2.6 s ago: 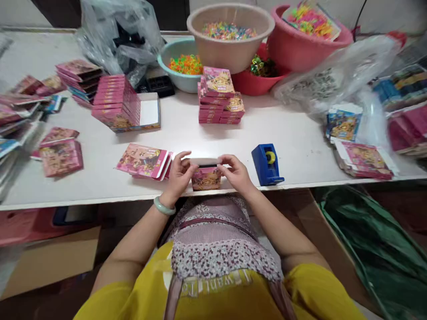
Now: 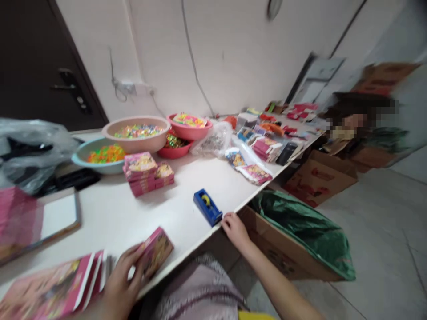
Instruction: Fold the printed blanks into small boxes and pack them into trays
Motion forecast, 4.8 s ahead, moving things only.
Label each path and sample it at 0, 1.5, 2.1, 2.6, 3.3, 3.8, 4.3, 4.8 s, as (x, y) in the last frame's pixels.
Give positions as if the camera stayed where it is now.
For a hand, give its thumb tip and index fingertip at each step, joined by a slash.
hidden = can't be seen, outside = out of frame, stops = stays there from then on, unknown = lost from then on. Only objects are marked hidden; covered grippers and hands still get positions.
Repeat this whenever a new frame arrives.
pink printed box: (153, 254) (167, 169) stops
pink printed box: (45, 290) (53, 285) (27, 292) (158, 255) (160, 258) (159, 255) (160, 251) (162, 253)
left hand: (143, 260)/(148, 248) outside/(65, 286) outside/(5, 310) (144, 265)/(146, 253) (144, 255)/(147, 253) (148, 262)/(148, 251) (151, 258)/(151, 247) (156, 257)/(155, 249)
right hand: (221, 222)/(221, 227) (173, 162)/(174, 162) (88, 253)/(76, 235) (170, 242)/(164, 240) (161, 243)/(162, 244) (185, 237)/(181, 226) (220, 213)/(218, 215) (213, 230)/(213, 234)

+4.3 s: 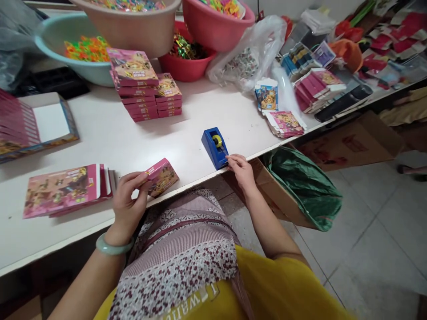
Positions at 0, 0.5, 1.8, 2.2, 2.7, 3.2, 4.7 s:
pink printed box: (160, 178) (164, 179) (168, 85) stops
pink printed box: (61, 190) (61, 190) (54, 186) (127, 176) (143, 186) (143, 191) (158, 178)
left hand: (149, 184)/(147, 176) (154, 185)/(152, 179) (69, 206)/(76, 185) (118, 180)/(94, 164) (129, 180)/(124, 170) (136, 188)/(138, 185) (155, 182)/(154, 166)
right hand: (228, 157)/(225, 158) (217, 172)/(215, 175) (171, 76)/(174, 74) (154, 170)/(149, 150) (160, 167)/(156, 160) (156, 179)/(156, 178) (166, 177)/(163, 175)

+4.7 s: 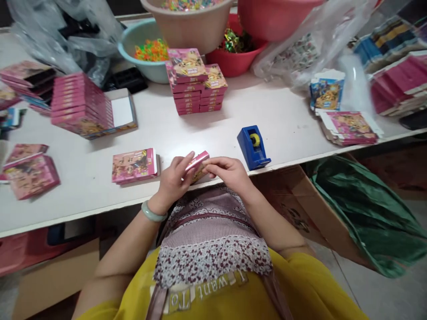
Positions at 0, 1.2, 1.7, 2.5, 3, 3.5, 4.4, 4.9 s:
pink printed box: (196, 166) (212, 71) stops
pink printed box: (134, 165) (123, 161) (188, 167) (188, 172) (189, 175) (199, 165) (197, 167) (201, 150)
left hand: (192, 170)/(195, 155) (127, 175)/(129, 161) (179, 166)/(176, 156) (181, 164)/(182, 165) (185, 175)/(183, 164) (190, 170)/(190, 164) (194, 170)/(195, 157) (174, 169)/(162, 146)
right hand: (204, 167)/(201, 164) (219, 70)/(222, 63) (201, 158)/(199, 146) (196, 162)/(197, 161) (201, 170)/(193, 169) (263, 155)/(263, 156) (209, 171)/(204, 166) (217, 140)/(216, 127)

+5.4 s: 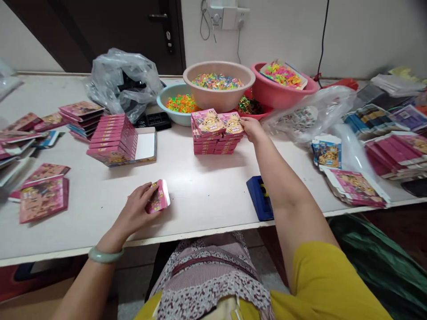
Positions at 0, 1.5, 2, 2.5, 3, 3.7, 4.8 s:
pink printed box: (155, 197) (198, 221) (198, 224) (207, 212) (210, 208) (209, 212) (232, 123)
left hand: (160, 208)/(159, 186) (192, 212)/(192, 211) (188, 226)/(196, 223) (195, 217)/(198, 212) (199, 212)/(201, 204) (205, 215)/(215, 202) unknown
right hand: (238, 119)/(235, 118) (208, 211)/(208, 210) (209, 220)/(208, 220) (252, 213)/(249, 205) (279, 212)/(276, 214) (210, 204)/(208, 189) (234, 124)/(229, 119)

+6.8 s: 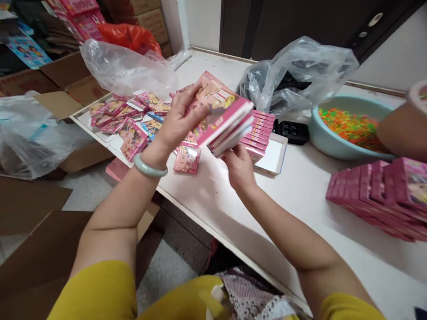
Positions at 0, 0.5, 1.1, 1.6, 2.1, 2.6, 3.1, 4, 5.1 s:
bunch of pink and blue unsealed boxes: (219, 116) (332, 254) (333, 245) (335, 236) stops
pink printed box: hidden hidden (340, 272) (349, 314) outside outside outside outside outside
left hand: (201, 103)/(199, 85) (297, 252)/(317, 214) (334, 285)/(335, 254) (336, 303)/(342, 297) outside outside outside outside (312, 253)/(348, 244)
right hand: (222, 148)/(226, 143) (310, 244)/(306, 220) outside outside outside outside outside outside outside

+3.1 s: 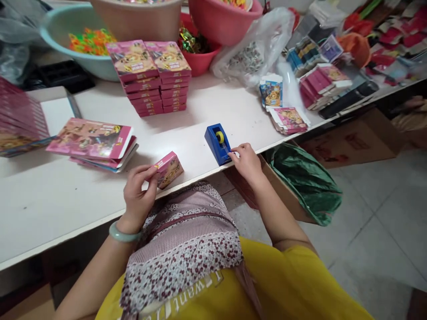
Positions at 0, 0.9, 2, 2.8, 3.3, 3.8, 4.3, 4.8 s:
pink printed box: (167, 170) (165, 171) (133, 46) (125, 52) stops
pink printed box: (91, 138) (91, 138) (90, 141) (49, 132) (159, 178) (157, 179) (159, 183) (170, 171)
left hand: (156, 177)/(157, 170) (163, 175)/(163, 159) (124, 171)/(119, 145) outside (146, 181)/(147, 170) (150, 180)/(150, 176) (147, 192)/(153, 184) (160, 176)/(160, 170)
right hand: (229, 152)/(229, 151) (167, 170)/(163, 169) (141, 31)/(139, 28) (80, 139)/(54, 110) (173, 167)/(172, 166) (166, 173)/(168, 171) (174, 181)/(166, 183) (226, 152)/(228, 153)

